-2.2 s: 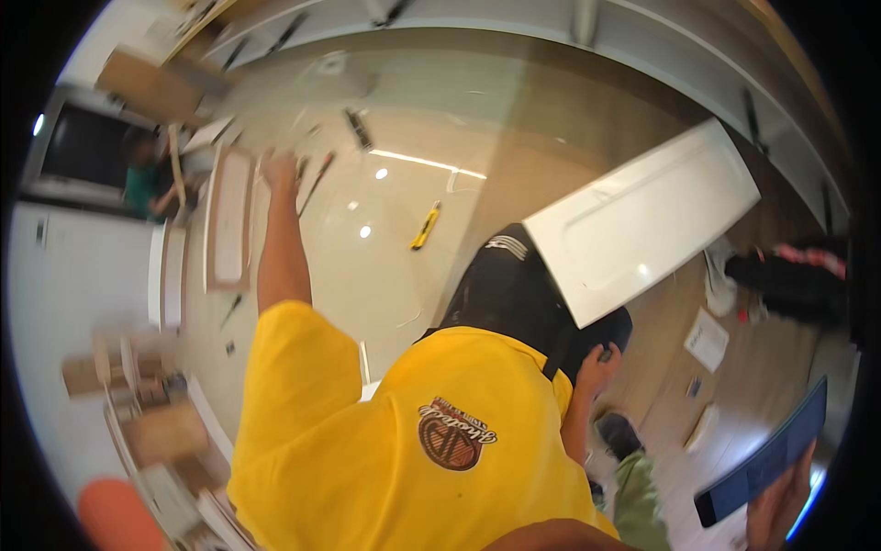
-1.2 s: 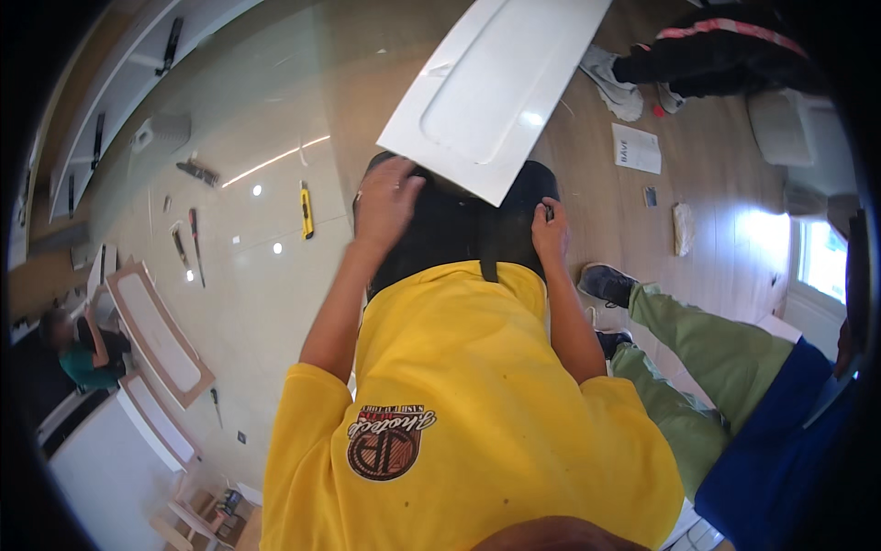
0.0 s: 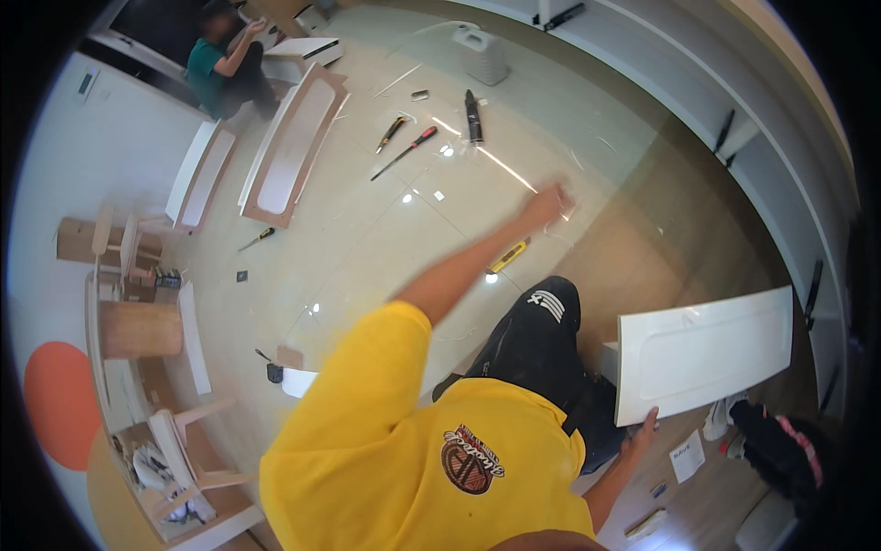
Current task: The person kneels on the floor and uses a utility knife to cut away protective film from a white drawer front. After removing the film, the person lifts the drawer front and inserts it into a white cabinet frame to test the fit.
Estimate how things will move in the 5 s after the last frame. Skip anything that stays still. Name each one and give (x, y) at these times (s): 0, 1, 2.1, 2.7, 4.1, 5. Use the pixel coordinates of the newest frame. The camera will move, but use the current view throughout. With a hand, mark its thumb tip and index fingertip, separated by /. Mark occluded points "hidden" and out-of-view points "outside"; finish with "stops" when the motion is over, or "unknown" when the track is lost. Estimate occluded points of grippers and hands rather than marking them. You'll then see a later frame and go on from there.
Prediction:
white drawer with grooved front: (709, 350) (684, 306) (685, 340) (698, 345) (699, 319) (698, 313)
small gray folded sandpaper: hidden hidden (649, 407) (645, 401) (651, 290) (647, 284)
left hand: (577, 217)/(566, 185) (597, 292)/(583, 265) (613, 264)/(611, 244) (629, 306)/(639, 282) (651, 253)/(633, 226) (651, 254)/(625, 237)
right hand: (656, 407)/(651, 405) (704, 385)/(693, 381) (673, 402)/(670, 395) (643, 390)/(647, 385) (644, 289)/(650, 289) (640, 283)/(648, 288)

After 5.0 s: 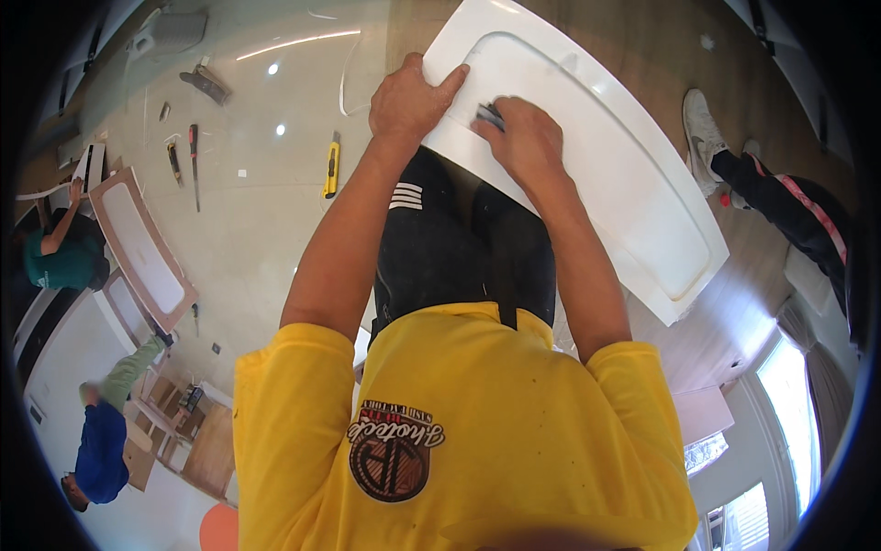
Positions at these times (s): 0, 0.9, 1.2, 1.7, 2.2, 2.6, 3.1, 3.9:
small gray folded sandpaper: (490, 116) (493, 118) (497, 120) (496, 98) (488, 85) (487, 89) (479, 101) (470, 103)
left hand: (468, 74)/(423, 74) (426, 55)/(418, 78) (427, 55)/(420, 78) (440, 57)/(439, 73) (437, 51)/(438, 68) (437, 53)/(439, 68) (421, 54)/(415, 74) (421, 53)/(416, 78)
right hand: (477, 124)/(496, 118) (476, 122)/(494, 117) (474, 123)/(492, 119) (485, 108)/(502, 103) (482, 100)/(497, 89) (480, 99)/(496, 91) (470, 115)/(491, 110) (460, 115)/(482, 111)

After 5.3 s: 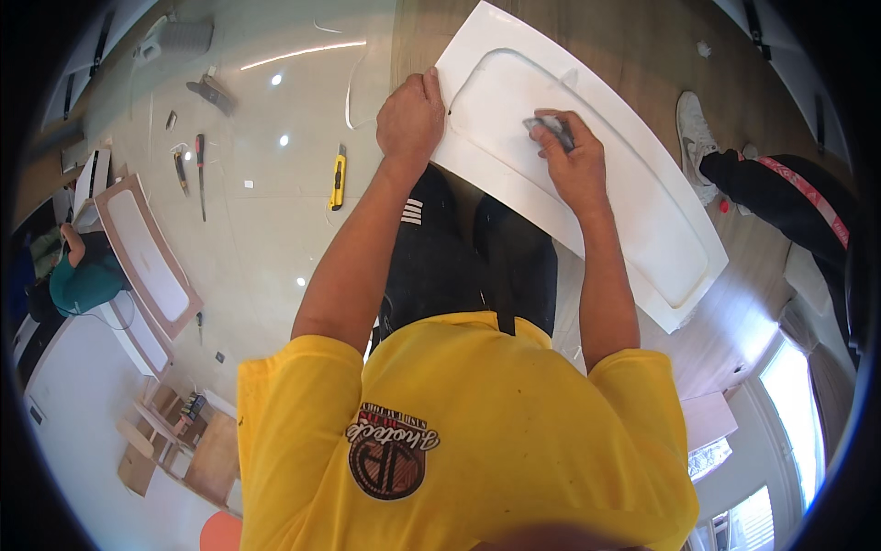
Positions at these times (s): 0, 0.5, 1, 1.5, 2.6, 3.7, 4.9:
small gray folded sandpaper: (551, 128) (487, 76) (547, 131) (512, 149) (515, 137) (519, 140) (508, 133)
left hand: (433, 73)/(426, 95) (431, 71)/(423, 95) (432, 73)/(425, 95) (433, 74)/(426, 96) (445, 74)/(445, 94) stops
right hand: (533, 135)/(541, 126) (459, 122)/(489, 69) (523, 147)/(544, 115) (507, 155)/(517, 150) (506, 142)/(520, 137) (510, 143)/(522, 138) (500, 139)/(513, 134)

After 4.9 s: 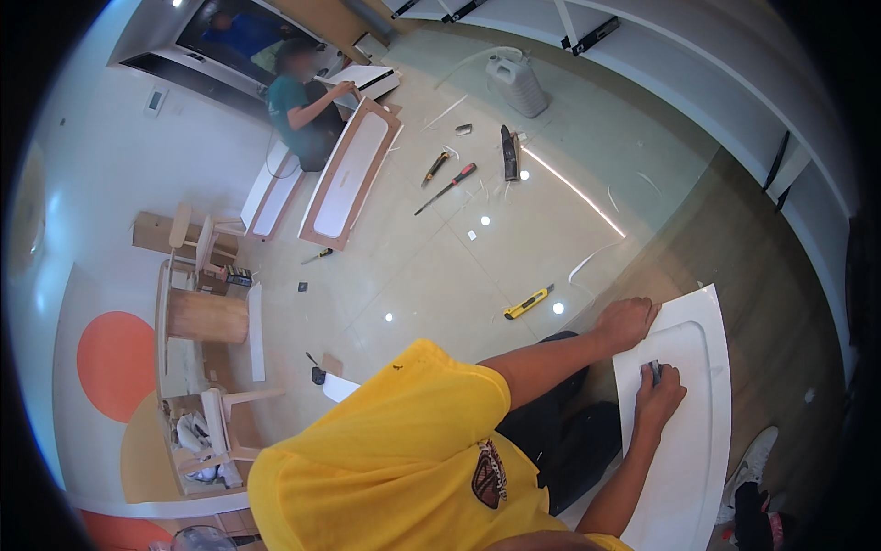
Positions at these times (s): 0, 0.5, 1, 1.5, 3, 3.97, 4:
small gray folded sandpaper: (655, 372) (655, 378) (655, 363) (665, 373) (665, 368) (650, 393) (650, 394)
right hand: (648, 371)/(657, 375) (650, 374)/(659, 376) (650, 362)/(657, 365) (643, 378)/(673, 369) (640, 372)/(674, 366) (644, 389)/(657, 386) (644, 389)/(656, 387)

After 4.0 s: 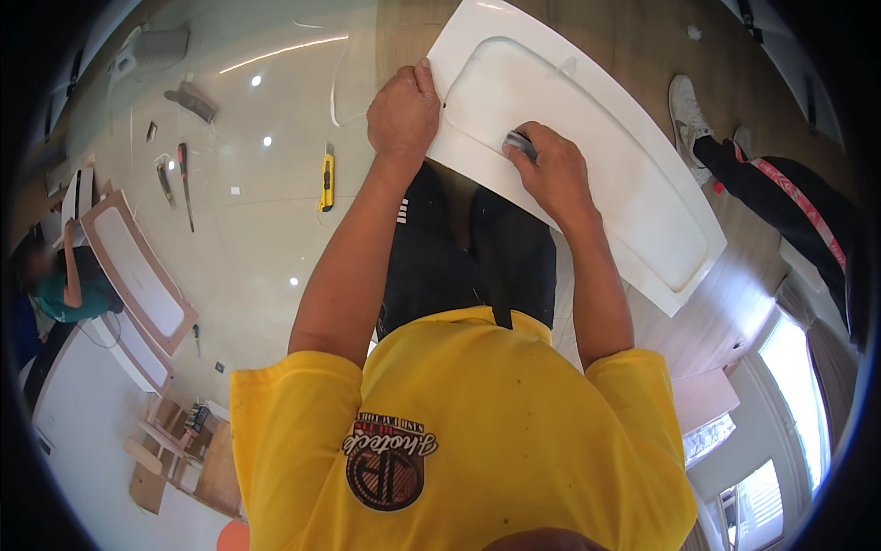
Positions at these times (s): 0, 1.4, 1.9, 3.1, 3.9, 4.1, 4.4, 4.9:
small gray folded sandpaper: (520, 145) (513, 135) (501, 126) (475, 111) stops
right hand: (509, 147)/(520, 133) (502, 139)/(514, 132) (492, 133)/(505, 122) (465, 116)/(481, 106) (466, 112)/(480, 102) (465, 113)/(481, 102) (465, 113)/(480, 103) (469, 112)/(488, 107)

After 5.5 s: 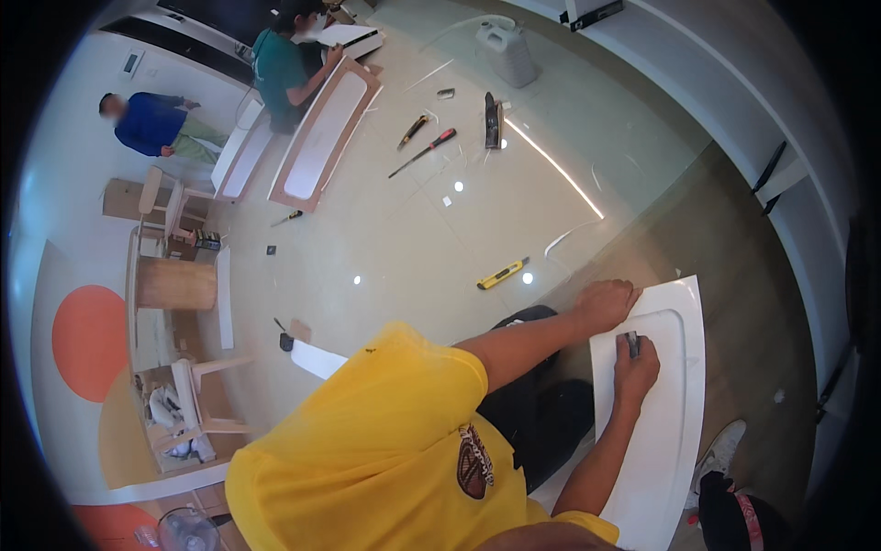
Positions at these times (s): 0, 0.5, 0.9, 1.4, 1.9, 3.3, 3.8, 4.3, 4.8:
white drawer with grooved front: (652, 420) (652, 421) (657, 406) (656, 402) (656, 400) (655, 401) (655, 400) (658, 401) (654, 412)
small gray folded sandpaper: (632, 344) (633, 340) (635, 345) (635, 342) (640, 335) (635, 342) (638, 336) (638, 337) (629, 364)
right hand: (624, 341)/(632, 347) (625, 338)/(635, 346) (625, 339)/(635, 345) (626, 340)/(635, 347) (629, 334)/(638, 340) (624, 337)/(635, 344) (626, 334)/(637, 344) (627, 332)/(639, 341) (616, 359)/(631, 370)

